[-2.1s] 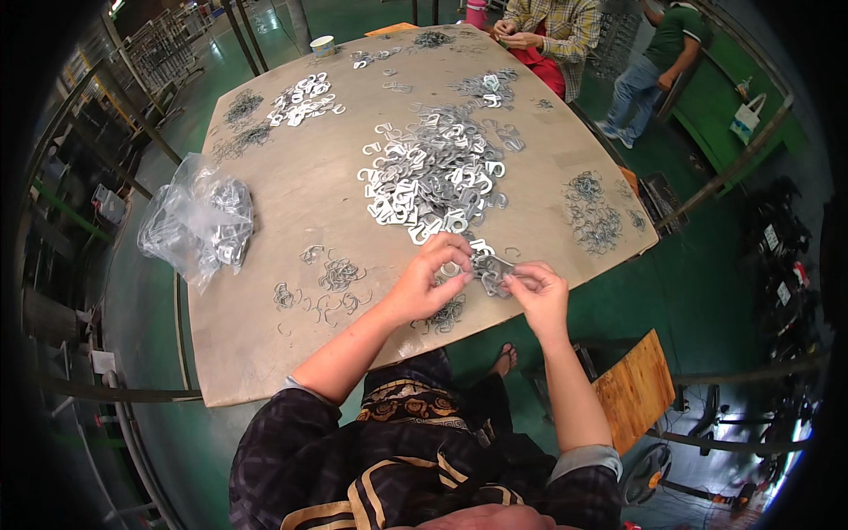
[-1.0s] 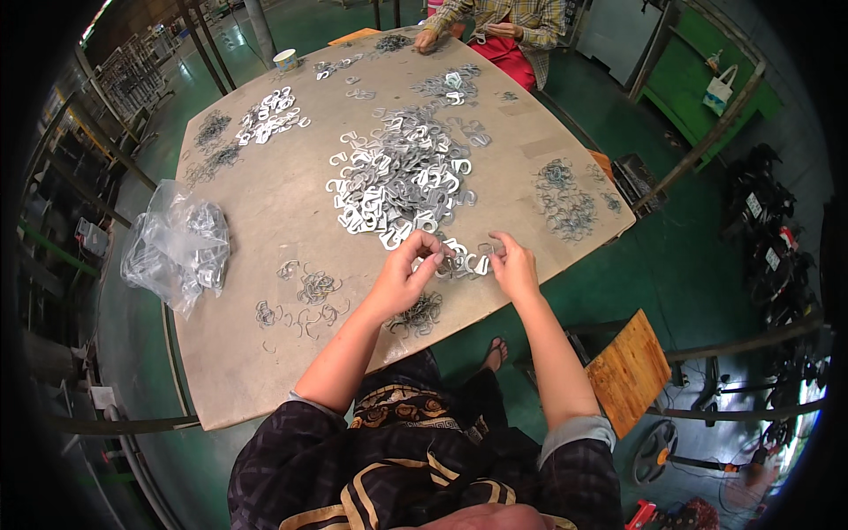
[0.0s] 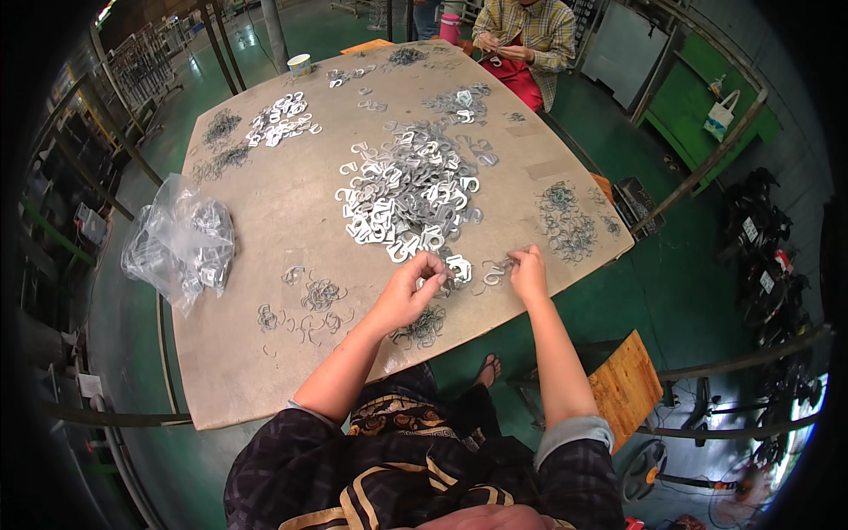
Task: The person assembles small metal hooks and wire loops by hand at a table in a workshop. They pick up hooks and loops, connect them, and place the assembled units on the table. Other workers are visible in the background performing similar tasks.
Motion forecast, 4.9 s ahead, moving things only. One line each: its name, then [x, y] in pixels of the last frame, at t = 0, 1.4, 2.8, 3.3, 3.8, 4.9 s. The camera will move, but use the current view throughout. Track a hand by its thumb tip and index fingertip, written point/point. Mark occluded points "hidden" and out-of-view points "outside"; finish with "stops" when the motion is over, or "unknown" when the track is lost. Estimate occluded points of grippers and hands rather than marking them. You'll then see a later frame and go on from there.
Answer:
chain of linked metal hooks and wire loops: [445, 282] [464, 270] [481, 250] [475, 259] [471, 240] [515, 252]
flat silver metal hook: [501, 265] [488, 229] [485, 239] [481, 247] hidden hidden
flat silver metal hook: [492, 277] [492, 277] hidden hidden [492, 265] [519, 227]
left hand: [441, 278]/[440, 276] [463, 266]/[463, 261] [473, 248]/[471, 236] [471, 246]/[462, 240] [468, 222]/[462, 223] [518, 246]/[504, 248]
right hand: [512, 265]/[507, 251] [490, 244]/[487, 229] [489, 259]/[493, 211] [485, 253]/[493, 205] [508, 265]/[497, 250] [534, 235]/[548, 208]

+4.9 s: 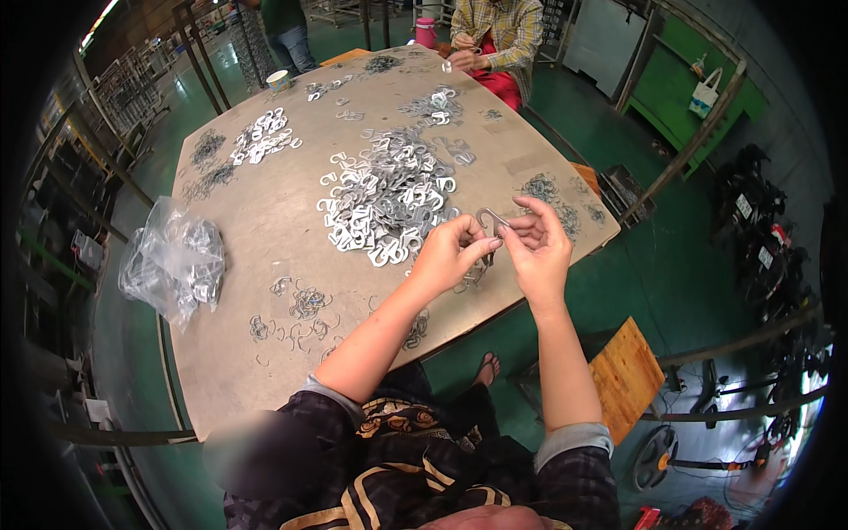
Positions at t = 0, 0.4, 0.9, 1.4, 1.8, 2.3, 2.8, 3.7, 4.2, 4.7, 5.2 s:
chain of linked metal hooks and wire loops: [488, 246] [540, 251] [514, 356] [501, 362] [492, 362] [474, 374] [471, 371] [462, 350] [473, 336] [488, 330] [473, 348]
flat silver metal hook: [489, 221] [545, 234] [517, 341] hidden hidden hidden hidden hidden hidden hidden hidden
flat silver metal hook: hidden hidden hidden hidden hidden [440, 265] [445, 258] [472, 292] [477, 321] [490, 322] [481, 330]
left hand: [491, 240]/[478, 243] [469, 265]/[466, 263] [496, 335]/[492, 328] [494, 367]/[488, 363] [489, 370]/[483, 365] [476, 381]/[471, 377] [474, 377]/[468, 372] [474, 351]/[467, 348] [482, 345]/[475, 340] [455, 294]/[451, 288] [471, 335]/[466, 329]
right hand: [504, 227]/[515, 199] [558, 249]/[570, 221] [532, 352]/[541, 324] [505, 368]/[512, 340] [499, 372]/[503, 345] [447, 275]/[444, 260] [447, 260]/[452, 252] [475, 293]/[473, 282] [489, 328]/[485, 312] [502, 331]/[500, 316] [488, 339]/[496, 309]

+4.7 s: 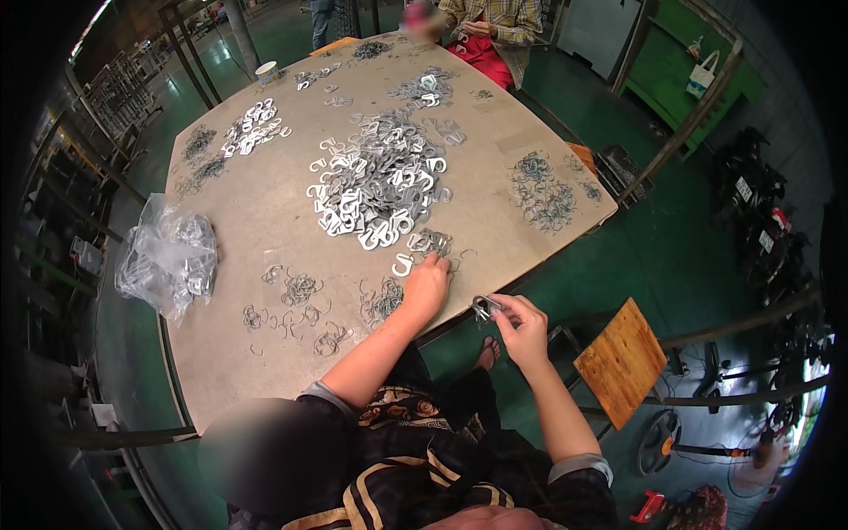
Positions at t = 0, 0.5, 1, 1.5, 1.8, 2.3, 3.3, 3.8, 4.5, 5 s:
chain of linked metal hooks and wire loops: [482, 311] [467, 330] [474, 317] [453, 329] [455, 333] [461, 338] [455, 323] [468, 319] stops
flat silver metal hook: hidden hidden hidden [444, 244] [444, 246] [447, 241] [468, 291] [472, 307] [482, 310] [481, 310]
left hand: [449, 276]/[445, 270] [465, 317]/[459, 311] [472, 323]/[466, 317] [465, 335]/[461, 330] [468, 337]/[466, 330] [474, 344]/[471, 338] [472, 325]/[463, 322] [475, 332]/[466, 326] [431, 256]/[429, 253] [416, 264]/[416, 264]
right hand: [496, 312]/[494, 297] [483, 320]/[489, 290] [472, 327]/[477, 295] [448, 256]/[453, 240] [438, 255]/[446, 243] [447, 245]/[451, 239] [473, 298]/[466, 277] [477, 315]/[473, 288] [490, 318]/[490, 298] [487, 321]/[488, 302]

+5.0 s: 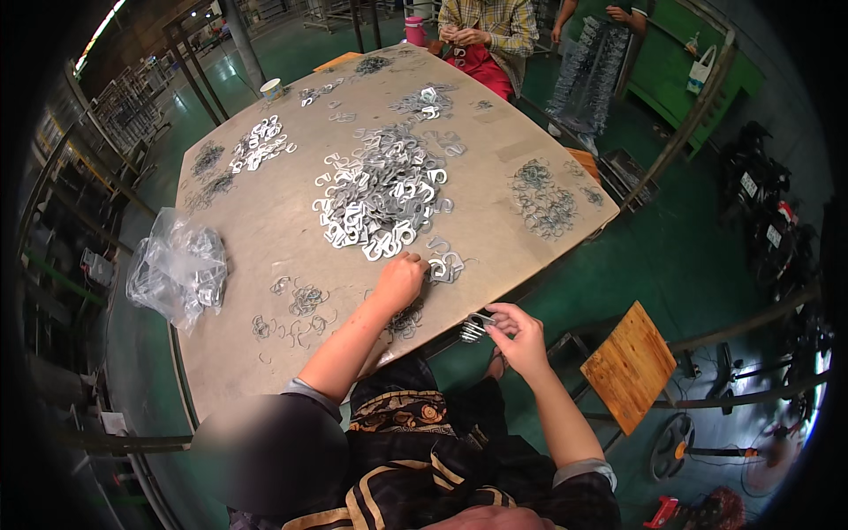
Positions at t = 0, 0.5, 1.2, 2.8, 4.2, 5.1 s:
chain of linked metal hooks and wire loops: [473, 327] [470, 337] [472, 331] [457, 348] hidden [463, 346]
flat silver metal hook: hidden hidden hidden [454, 262] [472, 263] [474, 273]
left hand: [419, 273]/[419, 274] [423, 273]/[425, 270] [467, 332]/[465, 323] [465, 351]/[462, 347] unknown
right hand: [489, 327]/[489, 308] [480, 331]/[481, 312] [476, 333]/[482, 308] [464, 265]/[464, 260] [482, 257]/[483, 253] [482, 273]/[486, 265]

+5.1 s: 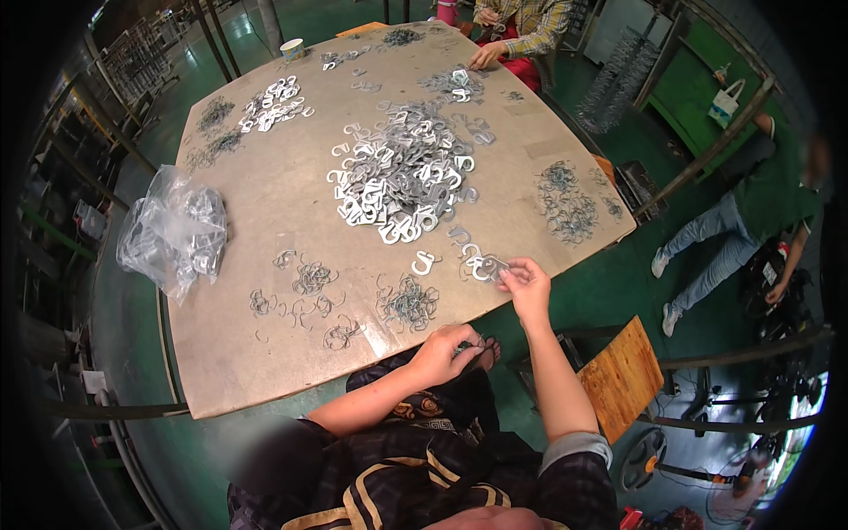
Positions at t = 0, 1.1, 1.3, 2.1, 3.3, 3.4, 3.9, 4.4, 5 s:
chain of linked metal hooks and wire loops: [474, 344] [490, 324] stops
flat silver metal hook: [492, 269] [499, 316] [498, 316] hidden hidden hidden hidden hidden hidden
flat silver metal hook: hidden hidden hidden [477, 268] [486, 316] [488, 317] [497, 313] [498, 318] hidden
left hand: [475, 351]/[473, 345] [476, 274]/[480, 270] [473, 270]/[476, 266] [488, 331]/[484, 324] [485, 340]/[481, 335] [479, 336]/[477, 330] [430, 256]/[428, 254] [484, 306]/[483, 306] [489, 329]/[486, 321]
right hand: [500, 271]/[504, 263] [510, 325]/[512, 317] [507, 324]/[511, 316] [497, 332]/[506, 310] [493, 322]/[495, 320] [496, 323]/[498, 321] [503, 321]/[508, 319] [498, 325]/[501, 321] [493, 331]/[497, 326]

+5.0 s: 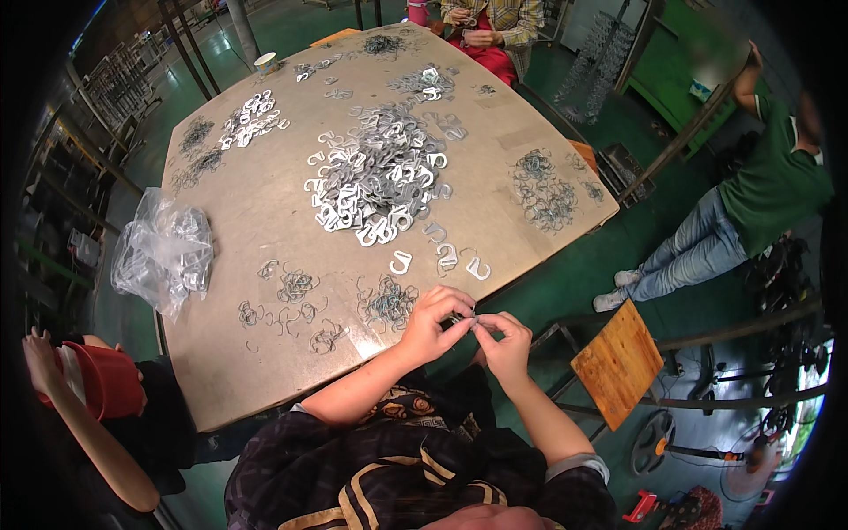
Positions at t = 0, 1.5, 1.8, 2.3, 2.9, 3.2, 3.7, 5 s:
flat silver metal hook: [447, 256] [477, 301] [476, 318] [488, 318] [489, 310] [486, 315] hidden hidden
flat silver metal hook: [478, 269] [478, 269] [478, 269] [478, 269] [478, 269] [478, 269] [478, 269] [469, 296]
left hand: [470, 322]/[466, 315] [477, 336]/[474, 329] [479, 344]/[475, 339] [439, 271]/[437, 267] [458, 267]/[456, 267] [474, 322]/[473, 314] [471, 318]/[471, 310] [468, 321]/[463, 313]
right hand: [475, 324]/[479, 319] [482, 305]/[481, 289] [488, 320]/[483, 304] [499, 325]/[495, 311] [494, 320]/[499, 297] [484, 322]/[491, 294] [490, 313]/[494, 285] [477, 304]/[478, 303]

